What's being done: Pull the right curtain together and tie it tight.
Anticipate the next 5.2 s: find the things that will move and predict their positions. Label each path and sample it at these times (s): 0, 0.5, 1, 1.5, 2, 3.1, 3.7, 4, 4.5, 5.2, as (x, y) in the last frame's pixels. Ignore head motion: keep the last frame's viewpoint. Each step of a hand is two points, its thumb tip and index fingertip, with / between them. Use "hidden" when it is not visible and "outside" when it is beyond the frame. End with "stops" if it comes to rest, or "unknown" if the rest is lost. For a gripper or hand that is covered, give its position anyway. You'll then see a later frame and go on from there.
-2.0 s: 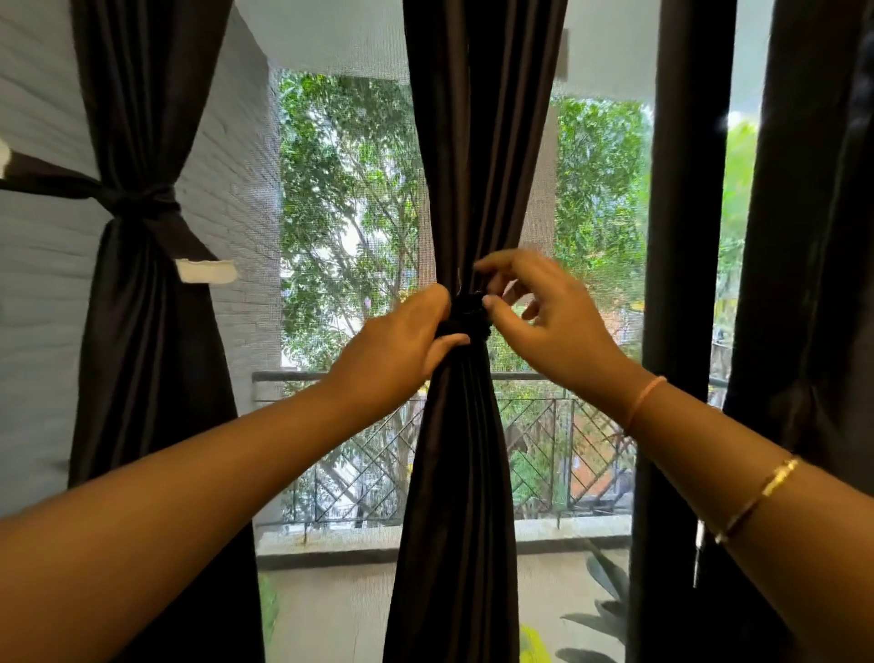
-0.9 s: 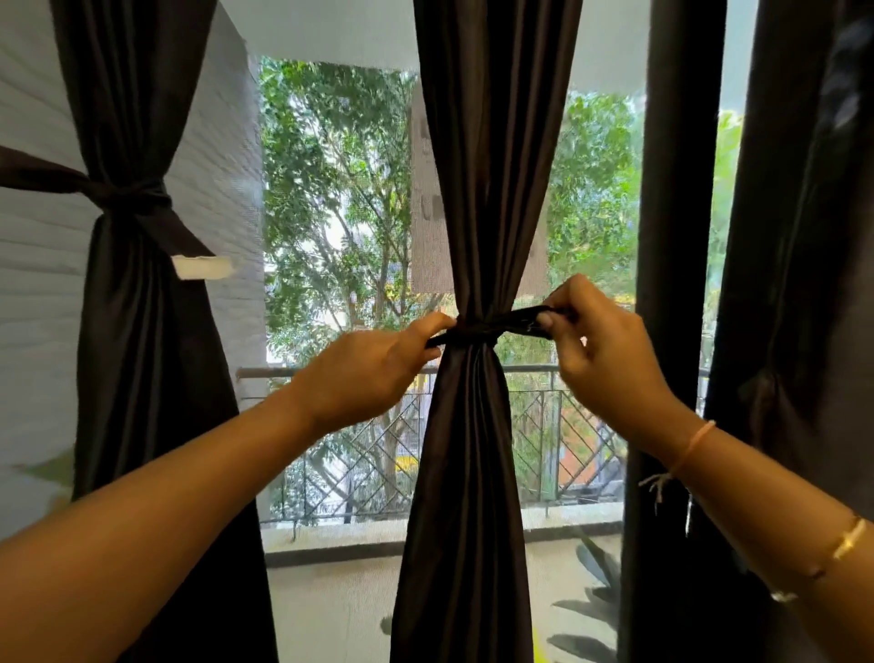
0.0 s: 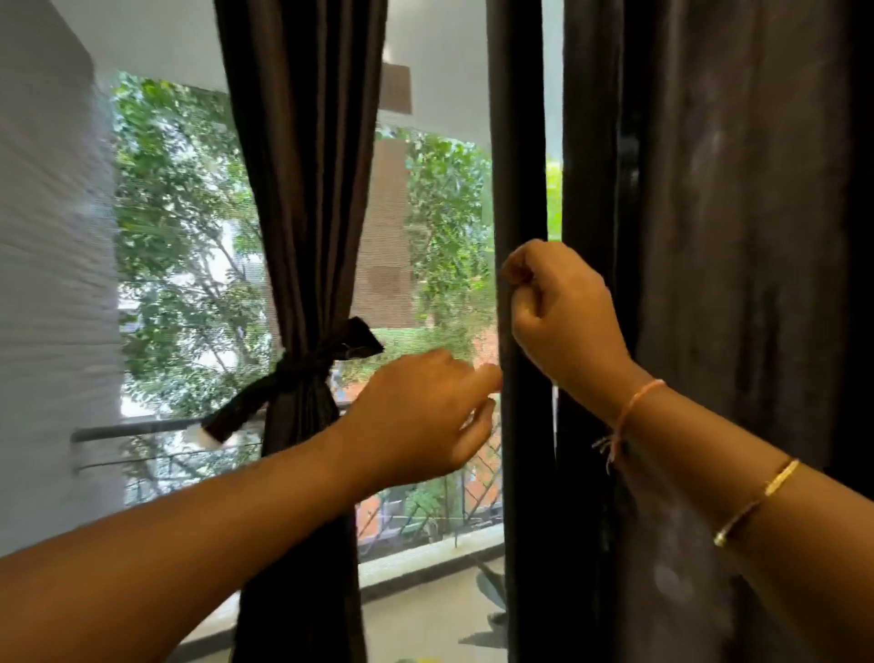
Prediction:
dark brown curtain: (724, 314) (724, 314) (682, 259) (620, 249) (669, 284) (681, 270) (727, 196) (710, 176) (718, 132) (726, 127)
left hand: (493, 399)/(489, 389) (643, 281)/(616, 207) (477, 254)/(468, 212) (388, 240)/(376, 205) (526, 295)/(521, 284) (575, 253)/(579, 252) (584, 167)/(592, 85) (604, 98)/(592, 61) (576, 45)/outside (587, 70)/outside
right hand: (531, 284)/(508, 272) (656, 247)/(688, 216) (574, 263)/(584, 193) (449, 240)/(453, 152) (572, 281)/(588, 214) (565, 309)/(536, 251) (665, 165)/(676, 129) (694, 122)/(744, 87) (650, 84)/(643, 64) (608, 90)/(593, 44)

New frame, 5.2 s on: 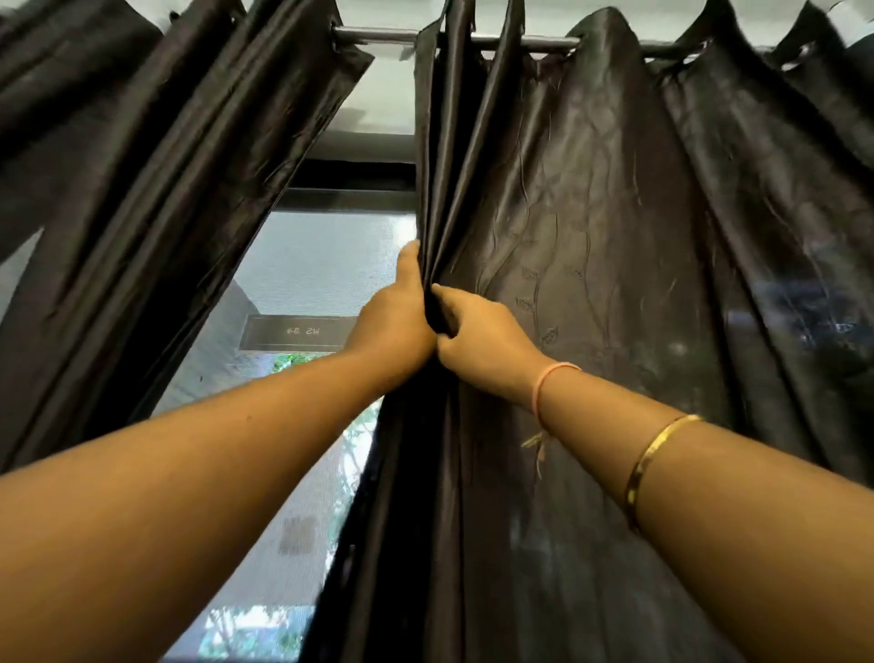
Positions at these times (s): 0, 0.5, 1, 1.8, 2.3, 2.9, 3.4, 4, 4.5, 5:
dark brown curtain: (587, 355) (600, 365) (616, 395) (647, 343) (464, 365) (516, 392) (535, 385) (484, 378) (466, 495) (486, 657)
left hand: (418, 315)/(413, 239) (447, 327)/(481, 320) (463, 323)/(438, 235) (485, 322)/(486, 287) (353, 307)/(353, 267) (470, 332)/(461, 338) (453, 345)/(466, 251) (468, 340)/(424, 263) (490, 467)/(465, 409) outside/(482, 626)
right hand: (437, 332)/(422, 292) (457, 340)/(445, 274) (512, 329)/(495, 301) (647, 324)/(638, 316) (369, 286)/(360, 290) (456, 316)/(438, 318) (587, 266)/(582, 237) (494, 313)/(512, 310) (455, 430)/(453, 424) (476, 647)/(485, 637)

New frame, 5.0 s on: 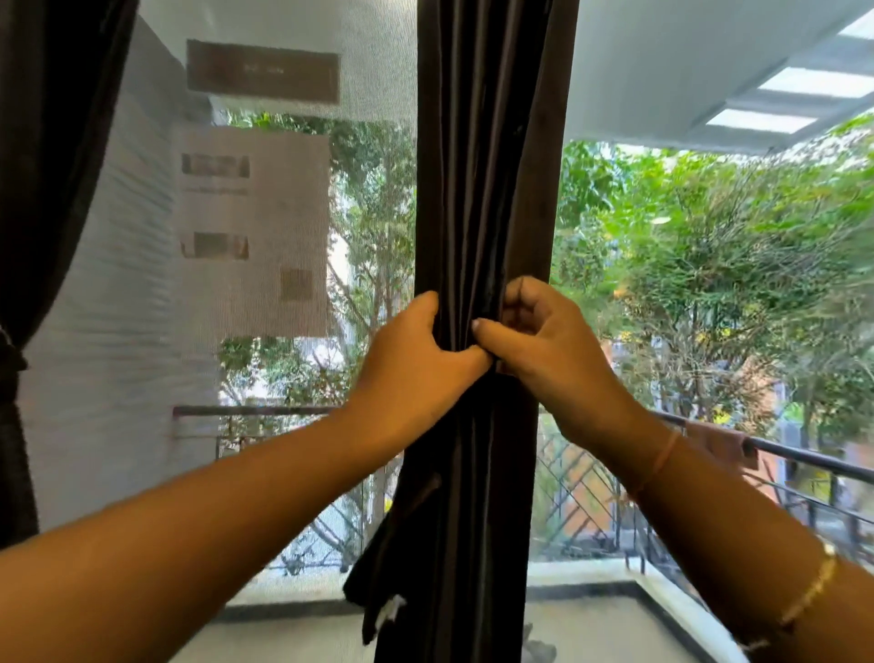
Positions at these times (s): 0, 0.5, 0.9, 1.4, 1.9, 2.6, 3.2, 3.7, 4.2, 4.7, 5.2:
dark brown curtain: (481, 328) (492, 383) (510, 403) (510, 419) (485, 423) (484, 426) (491, 426) (475, 430) (474, 434) (481, 435) (487, 429)
dark brown fabric tieback: (386, 561) (386, 561) (386, 561) (386, 561) (446, 563) (448, 529) (475, 528) (455, 517) (447, 521) (456, 483) (468, 488)
left hand: (491, 336)/(478, 311) (506, 441)/(514, 397) (509, 441)/(528, 409) (506, 437)/(524, 416) (480, 448)/(484, 404) (459, 473)/(482, 427) (465, 490)/(500, 442) (439, 473)/(452, 457) (467, 453)/(473, 454) (480, 469)/(488, 464) (525, 485)/(516, 440)
right hand: (474, 321)/(481, 317) (511, 422)/(504, 381) (529, 445)/(514, 408) (527, 454)/(519, 418) (491, 456)/(481, 421) (491, 453)/(488, 433) (507, 430)/(511, 473) (478, 447)/(471, 462) (486, 445)/(480, 454) (483, 446)/(471, 470) (477, 422)/(507, 480)

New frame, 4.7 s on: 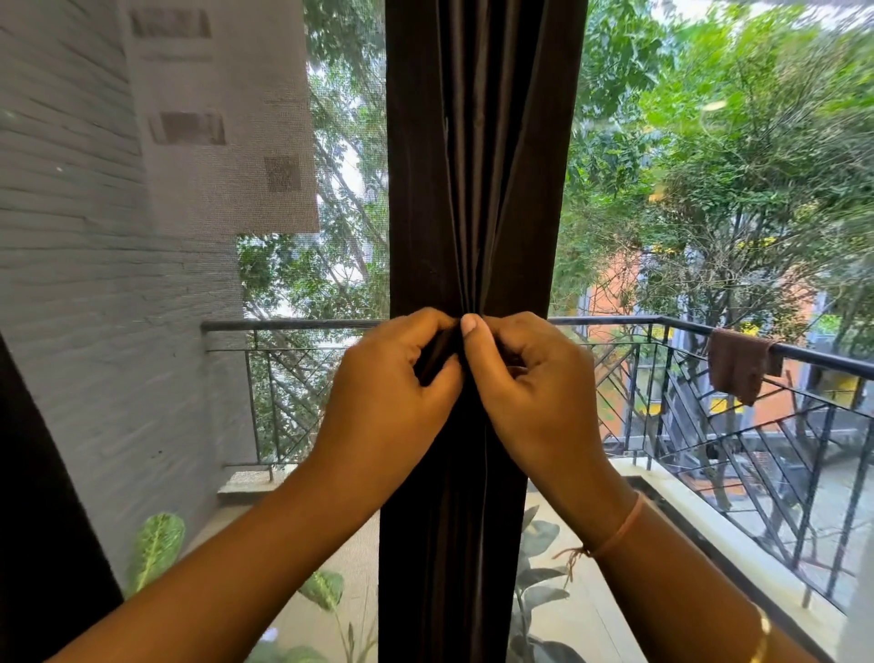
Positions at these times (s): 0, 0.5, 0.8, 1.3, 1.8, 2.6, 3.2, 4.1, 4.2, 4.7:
dark brown curtain: (467, 308) (471, 297) (466, 309) (476, 318) (481, 320) (465, 328) (453, 326) (447, 324) (447, 325) (455, 331)
dark brown fabric tieback: (440, 358) (445, 356) (374, 350) (379, 347) (402, 339) (512, 324) (488, 370) (431, 378) (433, 370) (447, 309)
left hand: (466, 345)/(475, 339) (509, 355)/(502, 307) (464, 354)/(450, 320) (460, 367)/(466, 321) (460, 368)/(469, 299) (437, 351)/(435, 306) (441, 354)/(443, 332) (447, 355)/(470, 362) (451, 360)/(471, 374) (479, 394)/(473, 375)
right hand: (467, 318)/(457, 345) (462, 294)/(493, 353) (477, 292)/(458, 293) (500, 260)/(435, 282) (458, 307)/(442, 327) (499, 293)/(508, 294) (465, 307)/(471, 319) (446, 305)/(431, 294) (467, 302)/(480, 278) (467, 301)/(467, 309)

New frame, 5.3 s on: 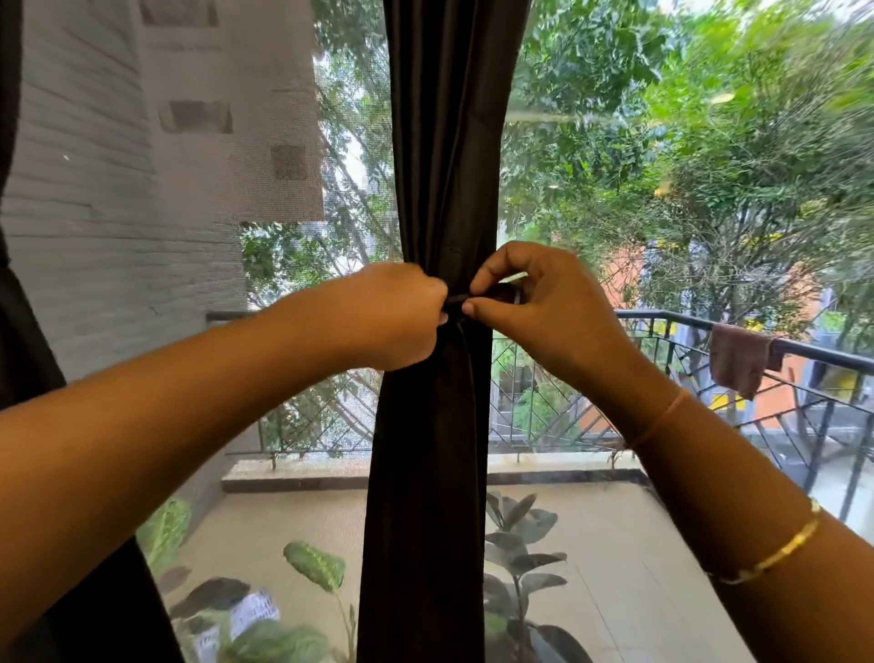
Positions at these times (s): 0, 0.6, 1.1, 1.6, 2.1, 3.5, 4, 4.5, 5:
dark brown curtain: (448, 314) (452, 307) (453, 307) (452, 297) (455, 306) (471, 317) (467, 312) (454, 312) (464, 306)
dark brown fabric tieback: (456, 303) (444, 324) (459, 292) (454, 283) (451, 310) (460, 338) (455, 351) (445, 342) (455, 341)
left hand: (445, 307)/(424, 312) (454, 312)/(434, 331) (443, 298)/(423, 296) (452, 280)/(441, 257) (468, 332)/(448, 305) (409, 357)/(391, 349) (410, 378)/(395, 371) (400, 359)/(385, 354) (438, 384)/(419, 389)
right hand: (461, 304)/(470, 291) (432, 336)/(449, 301) (463, 304)/(446, 292) (456, 260)/(460, 294) (465, 303)/(468, 297) (516, 324)/(508, 323) (507, 357)/(515, 376) (514, 332)/(520, 345) (492, 348)/(483, 357)

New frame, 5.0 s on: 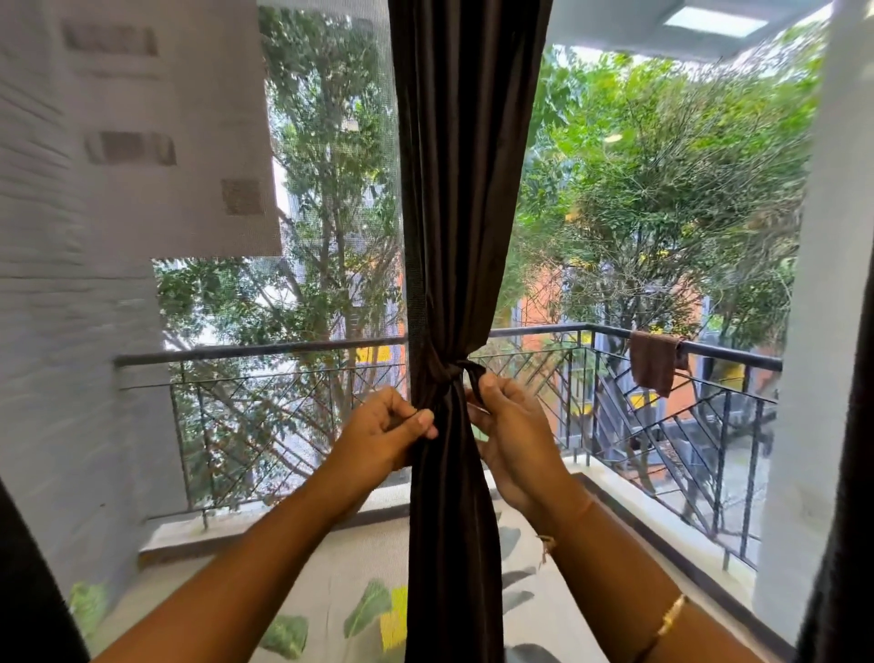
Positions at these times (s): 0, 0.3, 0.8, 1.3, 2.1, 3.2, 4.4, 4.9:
dark brown curtain: (453, 335) (465, 325) (471, 321) stops
dark brown fabric tieback: (448, 369) (463, 359) (469, 364) hidden hidden hidden hidden hidden
dark brown curtain: (849, 519) (849, 519) (849, 519) (849, 519) outside (838, 216) outside outside
left hand: (426, 413)/(410, 420) (442, 400)/(428, 368) (788, 387)/(784, 334) outside (809, 248)/(821, 198) (723, 248)/(731, 197) (802, 193)/(799, 117) (729, 122)/(722, 74)
right hand: (477, 372)/(471, 382) (502, 360)/(496, 364) (783, 340)/(786, 328) outside outside (736, 262)/(762, 189) (861, 170)/(849, 133) outside

